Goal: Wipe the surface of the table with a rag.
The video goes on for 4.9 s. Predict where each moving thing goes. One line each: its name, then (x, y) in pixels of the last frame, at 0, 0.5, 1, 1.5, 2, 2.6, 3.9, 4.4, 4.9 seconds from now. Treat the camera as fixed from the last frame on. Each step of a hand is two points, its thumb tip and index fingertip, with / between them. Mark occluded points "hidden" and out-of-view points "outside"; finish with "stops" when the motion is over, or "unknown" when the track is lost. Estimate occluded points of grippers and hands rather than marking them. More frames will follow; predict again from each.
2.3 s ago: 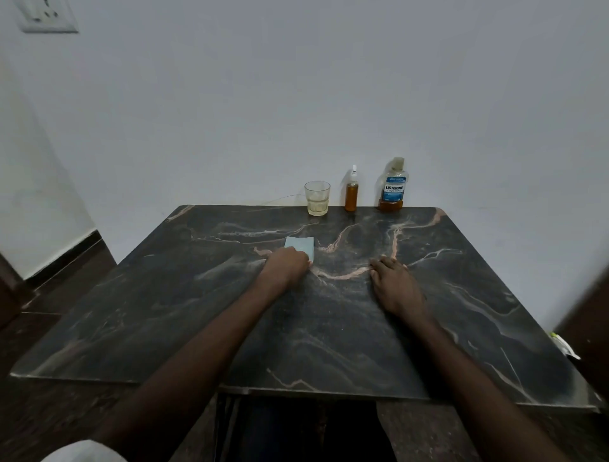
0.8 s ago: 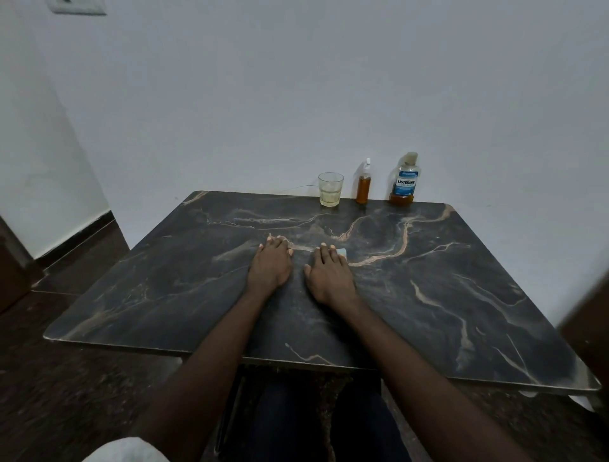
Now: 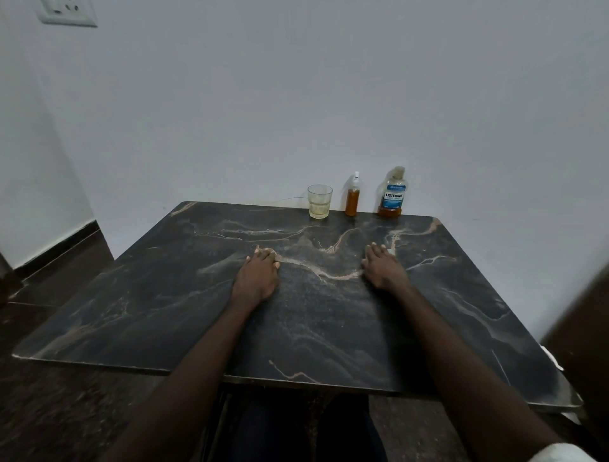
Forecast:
light blue folded rag: (375, 289) (413, 296) (343, 311) (306, 257) (328, 231) (382, 226) (302, 270) (364, 290) (452, 314)
left hand: (274, 261)/(274, 253) (274, 264)/(272, 256) (275, 262)/(271, 253) (269, 259)/(270, 253) (275, 262)/(273, 253) (277, 261)/(272, 250) (266, 261)/(262, 250) stops
right hand: (364, 259)/(370, 244) (386, 290)/(401, 273) (308, 309)/(330, 284) (285, 259)/(294, 244) (316, 232)/(319, 225) (373, 230)/(374, 225) (277, 272)/(291, 254) (342, 289)/(352, 270) (425, 306)/(442, 293)

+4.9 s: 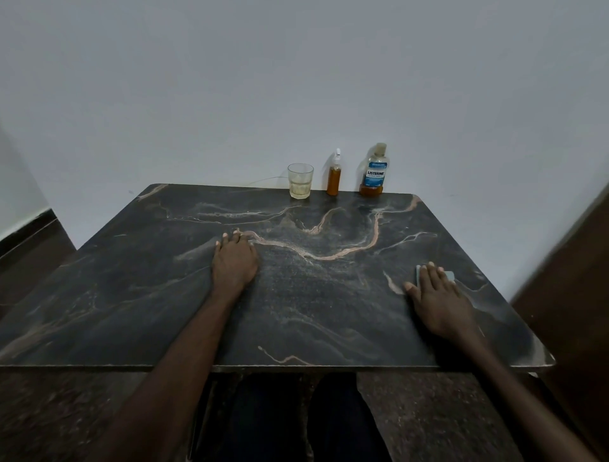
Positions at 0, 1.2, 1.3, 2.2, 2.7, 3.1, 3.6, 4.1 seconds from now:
light blue folded rag: (437, 288) (305, 303) (303, 302) (265, 222) (287, 224) (304, 226) (326, 229) (290, 264)
left hand: (249, 246)/(242, 237) (329, 298)/(310, 269) (325, 295)/(309, 267) (281, 222)/(270, 208) (332, 216)/(318, 203) (370, 214)/(355, 201) (343, 228)/(334, 212) (313, 261)/(298, 240)
right hand: (411, 282)/(426, 267) (362, 287)/(364, 268) (362, 289)/(363, 269) (366, 284)/(363, 264) (361, 293)/(363, 281) (360, 294)/(362, 280) (365, 284)/(362, 266) (367, 287)/(366, 268)

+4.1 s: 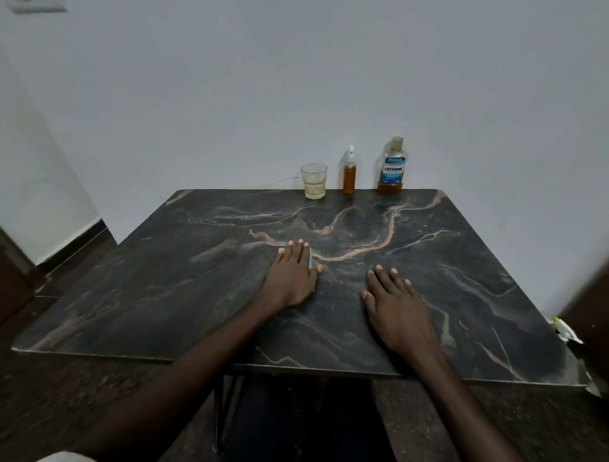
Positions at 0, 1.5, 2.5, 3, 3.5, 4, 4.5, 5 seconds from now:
light blue folded rag: (296, 266) (352, 307) (365, 220) (457, 254) (358, 303) (321, 296) (303, 275) (282, 232)
left hand: (319, 263)/(305, 242) (298, 251)/(289, 236) (274, 236)/(271, 224) (274, 237)/(270, 226) (274, 239)/(273, 238) (323, 283)/(318, 276) (315, 290)/(307, 267) (290, 239)/(283, 226)
right hand: (369, 291)/(373, 271) (355, 294)/(358, 273) (360, 229)/(362, 210) (446, 246)/(460, 242) (349, 293)/(356, 273) (363, 283)/(359, 280) (362, 290)/(368, 271) (334, 258)/(342, 240)

